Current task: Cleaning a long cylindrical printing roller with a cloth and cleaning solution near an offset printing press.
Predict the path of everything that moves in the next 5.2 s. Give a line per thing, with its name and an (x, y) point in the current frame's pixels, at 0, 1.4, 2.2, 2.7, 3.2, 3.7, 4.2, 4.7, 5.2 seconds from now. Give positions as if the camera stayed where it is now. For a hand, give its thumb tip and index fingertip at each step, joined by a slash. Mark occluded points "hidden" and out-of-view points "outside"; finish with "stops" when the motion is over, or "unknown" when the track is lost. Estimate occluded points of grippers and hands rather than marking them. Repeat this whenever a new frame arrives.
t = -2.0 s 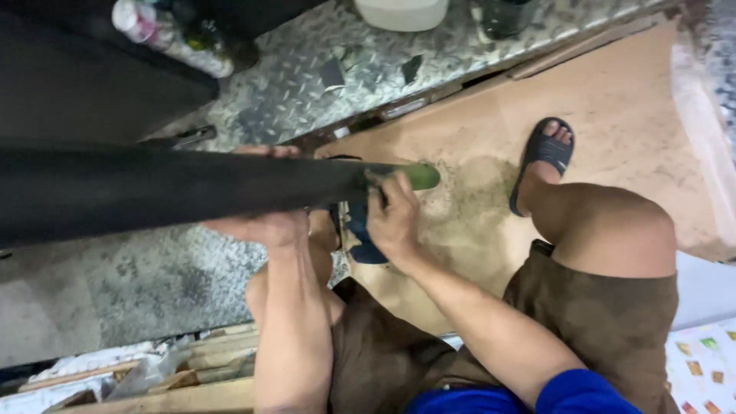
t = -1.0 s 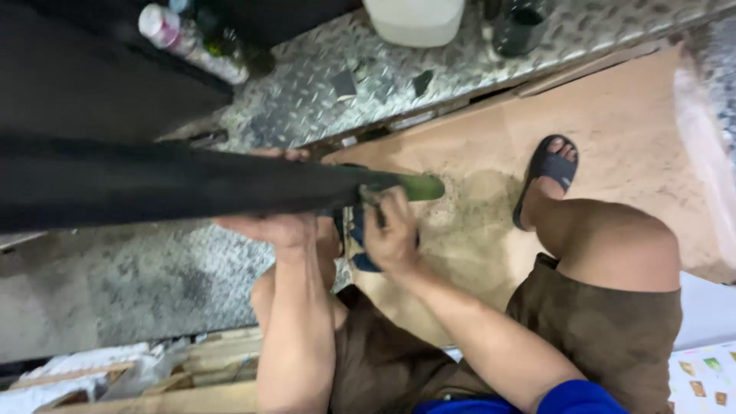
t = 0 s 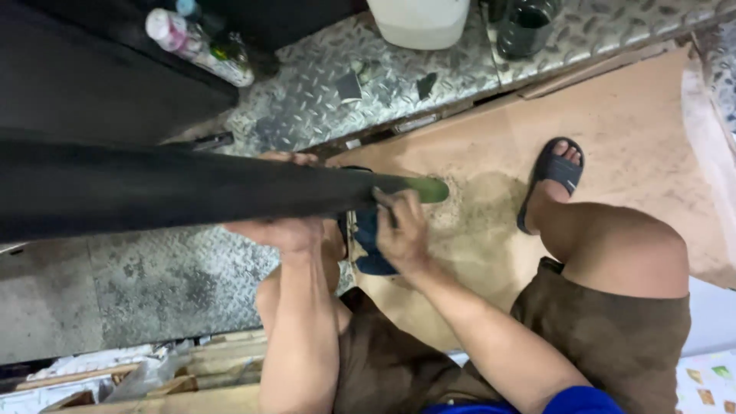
long black printing roller with green end: (224, 189) (232, 194) (221, 185) (233, 195) (205, 171) (244, 183) (251, 185) (236, 200) (228, 197)
small dark scouring pad: (382, 198) (416, 194) (526, 12) (522, 13) outside (411, 182) (389, 188) (383, 196) (400, 195)
left hand: (213, 232)/(270, 171) (221, 232)/(293, 167) (225, 218)/(277, 171) (230, 229)/(281, 178) (212, 225)/(269, 164) (196, 224)/(274, 149) (211, 231)/(269, 162) (209, 242)/(280, 167) (209, 237)/(272, 170)
right hand: (381, 206)/(381, 211) (412, 197)/(412, 196) (547, 7)/outside (547, 11)/(548, 10) (541, 19)/outside (404, 188)/(397, 175) (383, 198)/(384, 202) (387, 198)/(386, 197) (392, 199)/(391, 199)

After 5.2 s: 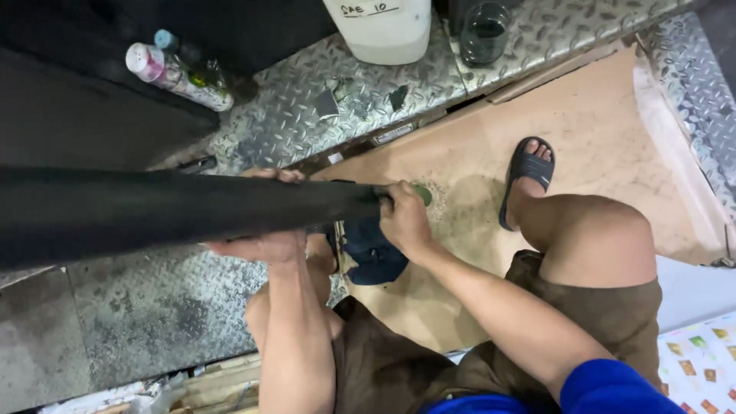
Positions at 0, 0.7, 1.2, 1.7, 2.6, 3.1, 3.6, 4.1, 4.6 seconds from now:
long black printing roller with green end: (216, 208) (216, 215) (221, 211) (227, 206) (218, 201) (219, 215) (212, 208) (234, 206) (227, 209)
small dark scouring pad: (384, 195) (360, 197) (381, 186) (377, 191) (380, 186) (367, 201) (399, 191) (385, 189) (389, 193)
left hand: (201, 248)/(257, 179) (203, 254)/(263, 180) (205, 253)/(262, 182) (214, 255)/(267, 180) (211, 251)/(260, 179) (205, 256)/(268, 177) (201, 256)/(260, 179) (226, 250)/(283, 177) (209, 264)/(280, 184)
right hand: (377, 200)/(376, 200) (370, 202)/(370, 200) (374, 195)/(374, 195) (371, 203)/(369, 199) (377, 198)/(375, 196) (373, 203)/(373, 202) (394, 198)/(393, 192) (392, 195)/(387, 184) (386, 203)/(384, 197)

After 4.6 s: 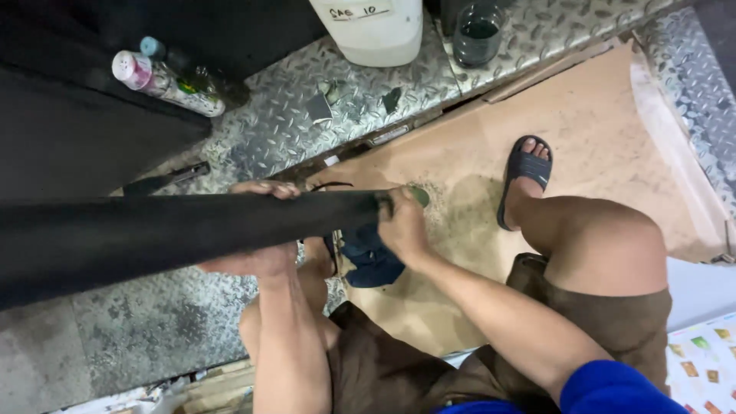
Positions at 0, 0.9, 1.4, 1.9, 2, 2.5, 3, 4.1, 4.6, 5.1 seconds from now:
long black printing roller with green end: (215, 227) (214, 227) (208, 229) (202, 221) (209, 218) hidden hidden hidden (220, 216) (249, 222)
small dark scouring pad: (384, 202) (396, 202) (450, 127) (479, 15) (473, 22) (472, 28) (489, 2) (486, 22) (446, 116) (413, 195)
left hand: (198, 284)/(270, 199) (191, 275)/(263, 193) (190, 283)/(262, 198) (194, 265)/(261, 185) (191, 262)/(260, 182) unknown
right hand: (381, 212)/(379, 206) (388, 208)/(388, 202) (432, 125)/(439, 117) (492, 15)/(485, 2) (493, 19)/(484, 12) (498, 22)/(489, 27) (506, 10)/(487, 5) (534, 36)/(488, 21) (489, 26)/(497, 10) (413, 204)/(408, 191)

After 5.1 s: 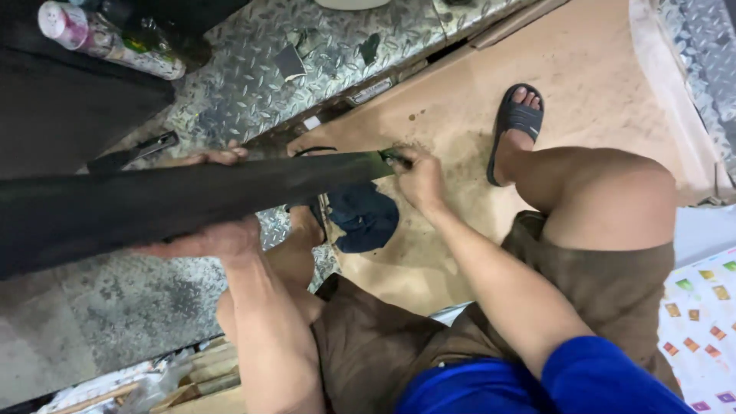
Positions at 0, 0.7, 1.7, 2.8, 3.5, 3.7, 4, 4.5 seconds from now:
small dark scouring pad: (393, 158) (364, 172) (372, 170) (373, 164) (334, 192) (378, 166) (374, 174) (383, 172)
left hand: (132, 262)/(196, 168) (139, 260)/(201, 167) (170, 254)/(214, 179) (172, 200)/(223, 179) (179, 192)/(225, 175) (172, 218)/(226, 179) (145, 234)/(206, 177) (161, 243)/(221, 177)
right hand: (393, 168)/(388, 154) (366, 181)/(358, 167) (363, 177)/(360, 174) (365, 177)/(362, 169) (335, 195)/(323, 185) (372, 178)/(374, 178) (367, 177)/(368, 180) (380, 176)/(382, 171)

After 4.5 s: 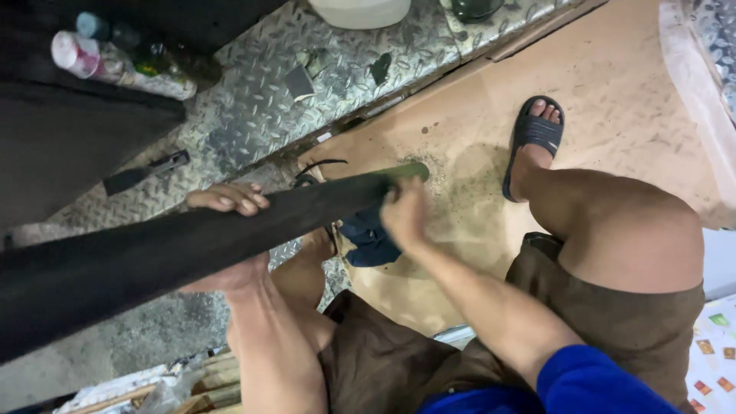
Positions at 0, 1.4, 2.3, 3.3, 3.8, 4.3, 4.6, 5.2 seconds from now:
long black printing roller with green end: (216, 238) (194, 235) (198, 224) (202, 215) (215, 211) (211, 209) (147, 190) (115, 235)
small dark scouring pad: (392, 189) (377, 187) (394, 181) (381, 185) (399, 180) (433, 178) (448, 175) outside
left hand: (159, 290)/(224, 212) (131, 306)/(197, 198) (143, 298)/(206, 186) (267, 208)/(231, 178) (265, 210)/(221, 212) (229, 232)/(195, 162) (222, 202)/(220, 161) (133, 282)/(169, 194)
right hand: (390, 193)/(392, 188) (369, 196)/(364, 189) (387, 185)/(391, 177) (376, 188)/(375, 195) (396, 186)/(399, 181) (430, 187)/(426, 184) (448, 178)/(444, 172) outside

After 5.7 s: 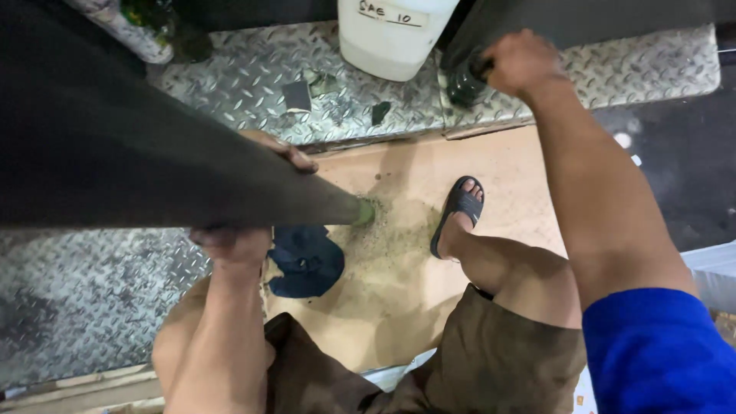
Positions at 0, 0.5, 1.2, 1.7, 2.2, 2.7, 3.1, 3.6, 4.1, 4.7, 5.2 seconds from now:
long black printing roller with green end: (201, 170) (216, 179) (233, 202) (272, 204) (274, 191) (281, 194) (277, 192) (268, 199) (271, 196) (261, 198) (267, 195)
small dark scouring pad: (481, 64) (477, 66) (444, 158) (350, 216) (362, 218) (361, 220) (350, 223) (354, 224) (359, 216) (357, 216) (353, 219)
left hand: (194, 252)/(285, 152) (222, 228)/(297, 143) (128, 266)/(258, 174) (120, 260)/(217, 162) (128, 236)/(211, 153) (133, 244)/(219, 147) (133, 245)/(216, 148) (105, 256)/(203, 157) (108, 248)/(207, 150) (94, 259)/(197, 159) (114, 253)/(207, 152)
right hand: (499, 75)/(485, 63) (498, 64)/(495, 67) (448, 164)/(449, 148) (352, 223)/(351, 220) (359, 222)/(364, 219) (364, 220)/(367, 218) (355, 227)/(359, 220) (351, 226)/(355, 219) (363, 225)/(364, 219) (358, 224)/(362, 215) (353, 226)/(354, 216)

